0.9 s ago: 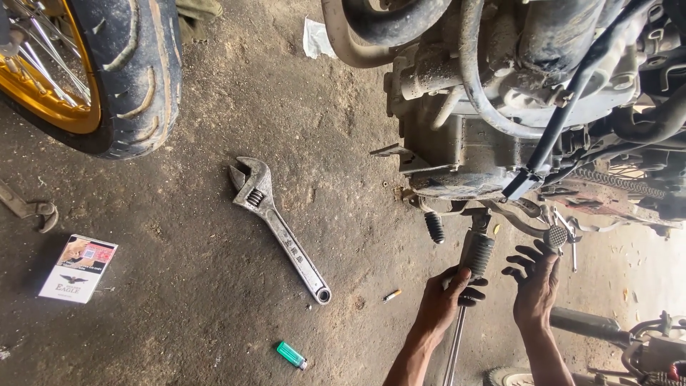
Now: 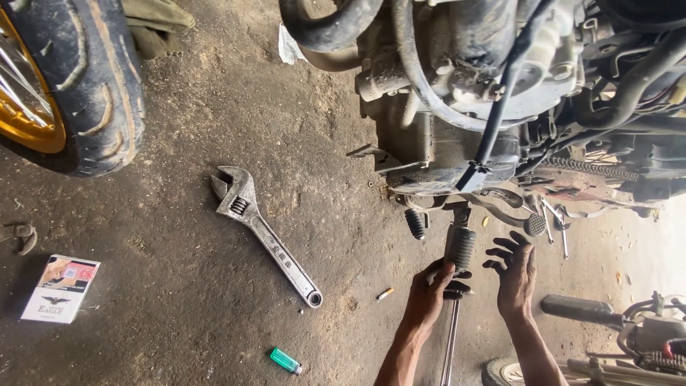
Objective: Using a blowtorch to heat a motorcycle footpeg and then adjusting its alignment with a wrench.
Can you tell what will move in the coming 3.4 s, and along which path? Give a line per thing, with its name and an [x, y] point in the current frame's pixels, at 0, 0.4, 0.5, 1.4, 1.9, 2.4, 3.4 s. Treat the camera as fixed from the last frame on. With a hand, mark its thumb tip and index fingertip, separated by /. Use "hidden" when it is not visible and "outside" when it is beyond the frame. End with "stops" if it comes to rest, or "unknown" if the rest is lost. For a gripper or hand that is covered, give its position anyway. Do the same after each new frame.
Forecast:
left hand: [451, 263]/[460, 256] [442, 263]/[456, 260] [442, 264]/[456, 261] [438, 276]/[444, 272] [430, 275]/[434, 265] [455, 297]/[455, 280] [454, 293]/[445, 273]
right hand: [532, 245]/[510, 234] [531, 251]/[510, 240] [530, 253]/[509, 242] [471, 277]/[472, 274] [470, 283]/[472, 304] [476, 285]/[468, 261] [453, 277]/[453, 267]

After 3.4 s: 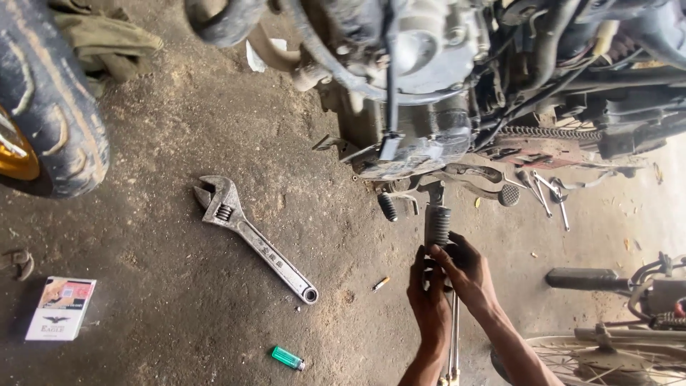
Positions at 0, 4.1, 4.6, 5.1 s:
ribbed black rubber footpeg: [437, 226] [465, 236] stops
left hand: [438, 266]/[429, 248] [405, 302]/[400, 299] unknown
right hand: [432, 249]/[434, 241] [381, 378]/[379, 374] unknown

